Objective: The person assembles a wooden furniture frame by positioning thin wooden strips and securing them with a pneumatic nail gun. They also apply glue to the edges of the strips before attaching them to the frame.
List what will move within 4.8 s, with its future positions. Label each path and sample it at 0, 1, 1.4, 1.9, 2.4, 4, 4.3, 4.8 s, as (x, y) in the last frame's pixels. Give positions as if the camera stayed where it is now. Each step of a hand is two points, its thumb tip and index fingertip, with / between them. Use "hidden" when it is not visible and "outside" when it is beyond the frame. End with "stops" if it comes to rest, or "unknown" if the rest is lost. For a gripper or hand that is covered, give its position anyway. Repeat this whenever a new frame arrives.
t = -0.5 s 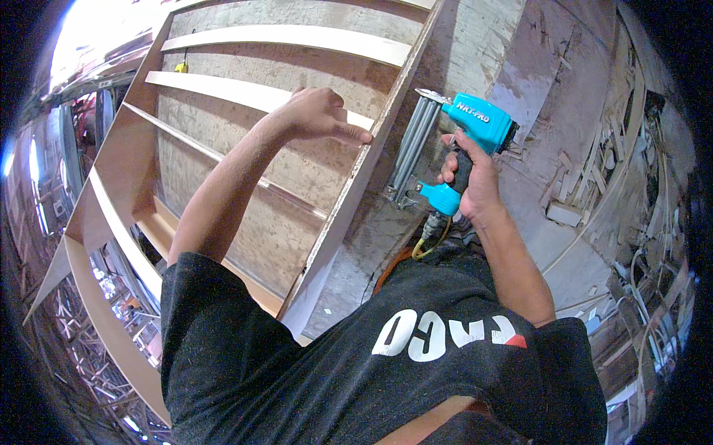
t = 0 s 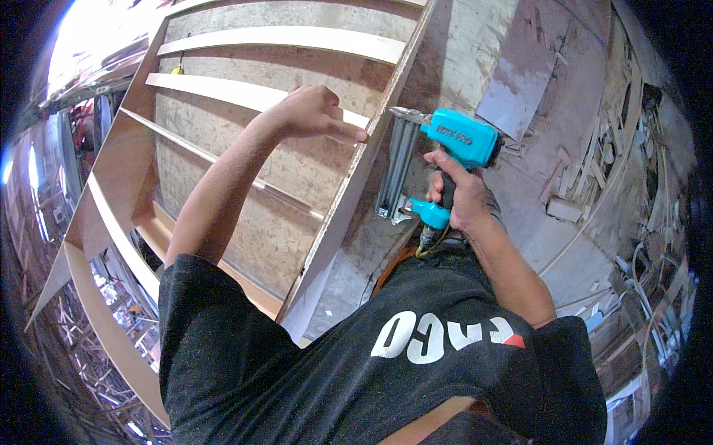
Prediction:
turquoise pneumatic nail gun: (443, 158) (433, 168) (432, 169) (429, 168) (428, 169) (420, 187) stops
left hand: (359, 140)/(324, 119) (352, 140)/(318, 126) (352, 138)/(319, 124) (354, 138)/(319, 127) stops
right hand: (440, 153)/(428, 159) (428, 168)/(417, 171) (425, 167)/(415, 170) (423, 169)/(415, 173) (422, 169)/(414, 173) (410, 191)/(406, 192) (409, 188)/(403, 188) (405, 189)/(400, 190)

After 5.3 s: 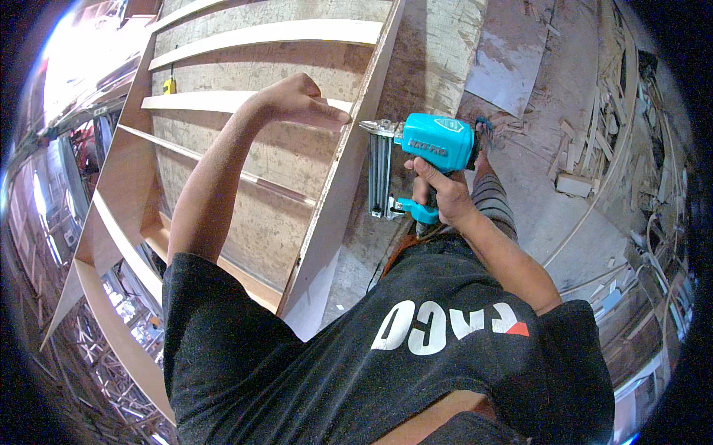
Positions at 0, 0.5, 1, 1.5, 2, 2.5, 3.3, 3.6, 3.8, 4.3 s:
turquoise pneumatic nail gun: (424, 158) (421, 158) (423, 151) (428, 146) (526, 119) (547, 74) (463, 277) (406, 297) (394, 316) (383, 342)
thin pale wooden strip: (238, 101) (238, 101) (237, 100) (238, 101) (218, 107) (218, 107) (218, 107) hidden hidden hidden
left hand: (343, 121)/(315, 120) (336, 108)/(322, 109) (331, 107)/(324, 96) (333, 109)/(325, 95) (337, 129)/(325, 121) (335, 44)/(316, 39) (475, 301)/(475, 302) (490, 306)/(493, 304) (500, 310)/(505, 309) (491, 312)/(496, 311)
right hand: (416, 161)/(408, 166) (411, 162)/(407, 168) (416, 151)/(408, 160) (425, 141)/(415, 149) (527, 109)/(509, 109) (547, 71)/(546, 76) (456, 293)/(448, 278) (419, 300)/(415, 293) (406, 314)/(405, 311) (391, 343)/(389, 337)

